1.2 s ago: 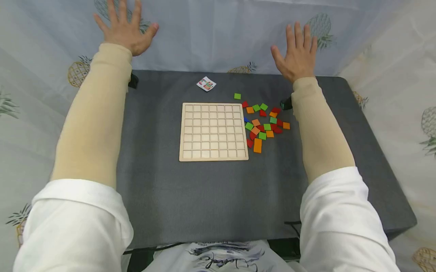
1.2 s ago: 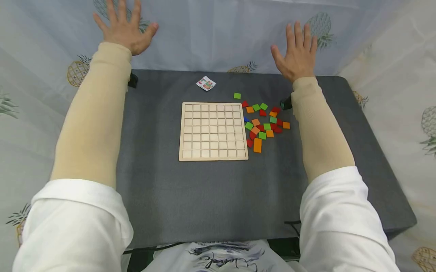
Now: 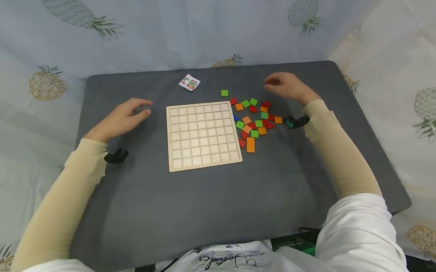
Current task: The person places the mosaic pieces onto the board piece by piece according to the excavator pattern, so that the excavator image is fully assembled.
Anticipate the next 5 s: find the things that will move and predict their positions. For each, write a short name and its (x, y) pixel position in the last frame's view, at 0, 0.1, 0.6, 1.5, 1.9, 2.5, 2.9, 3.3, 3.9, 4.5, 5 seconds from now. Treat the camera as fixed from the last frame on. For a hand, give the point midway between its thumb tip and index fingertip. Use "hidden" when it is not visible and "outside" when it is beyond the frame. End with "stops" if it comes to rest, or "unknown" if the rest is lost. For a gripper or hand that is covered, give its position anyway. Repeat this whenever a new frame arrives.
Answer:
red quarter-circle tile: hidden hidden hidden (233, 101) (220, 111) (214, 117) (216, 112) (216, 115) stops

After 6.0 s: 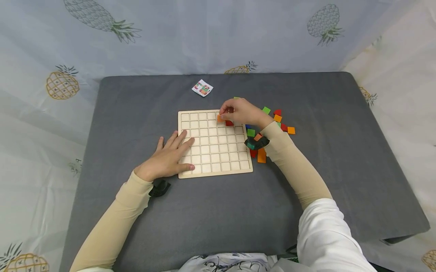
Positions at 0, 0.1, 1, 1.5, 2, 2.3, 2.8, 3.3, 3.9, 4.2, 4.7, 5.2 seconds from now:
right hand: (220, 116) (219, 116) (220, 119) (220, 119) (240, 103) (249, 102) (256, 106) (257, 110) (257, 111) (256, 110) (245, 108) (244, 100)

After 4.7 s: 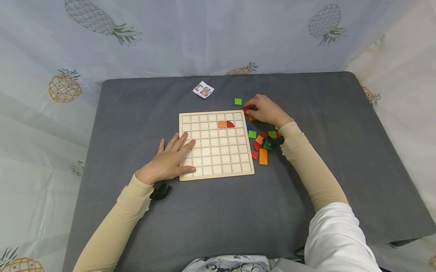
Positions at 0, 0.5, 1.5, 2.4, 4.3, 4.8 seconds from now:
red quarter-circle tile: (247, 110) (244, 105) (213, 116) (213, 126) stops
right hand: (246, 109) (245, 102) (213, 114) (211, 123) (236, 100) (234, 103)

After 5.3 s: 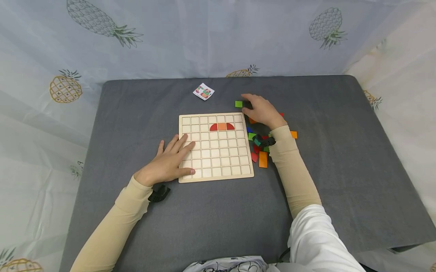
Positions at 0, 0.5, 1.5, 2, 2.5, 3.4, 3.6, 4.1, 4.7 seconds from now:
green square tile: (259, 115) (259, 115) (259, 115) (257, 113) (242, 117) (232, 136) (232, 137) (232, 134) (231, 133)
right hand: (242, 102) (252, 113) (262, 112) (261, 114) (244, 117) (235, 134) (235, 134) (236, 131) (237, 129)

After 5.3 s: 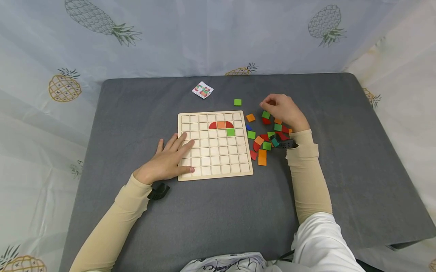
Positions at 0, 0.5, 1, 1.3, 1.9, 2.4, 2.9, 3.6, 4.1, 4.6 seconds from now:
green square tile: (266, 115) (265, 114) (265, 114) (266, 115) (252, 115) (238, 126) (232, 140) stops
right hand: (262, 105) (267, 112) (265, 114) (267, 113) (255, 114) (240, 125) (233, 138) stops

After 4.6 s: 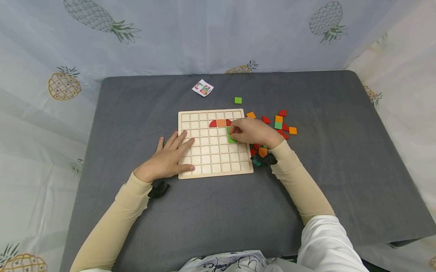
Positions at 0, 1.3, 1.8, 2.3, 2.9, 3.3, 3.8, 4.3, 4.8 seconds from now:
green square tile: (251, 133) (251, 133) (251, 132) (248, 125) (226, 131) (222, 139) stops
right hand: (232, 136) (254, 121) (253, 134) (249, 124) (226, 131) (221, 137) (221, 138) (221, 136) (235, 104)

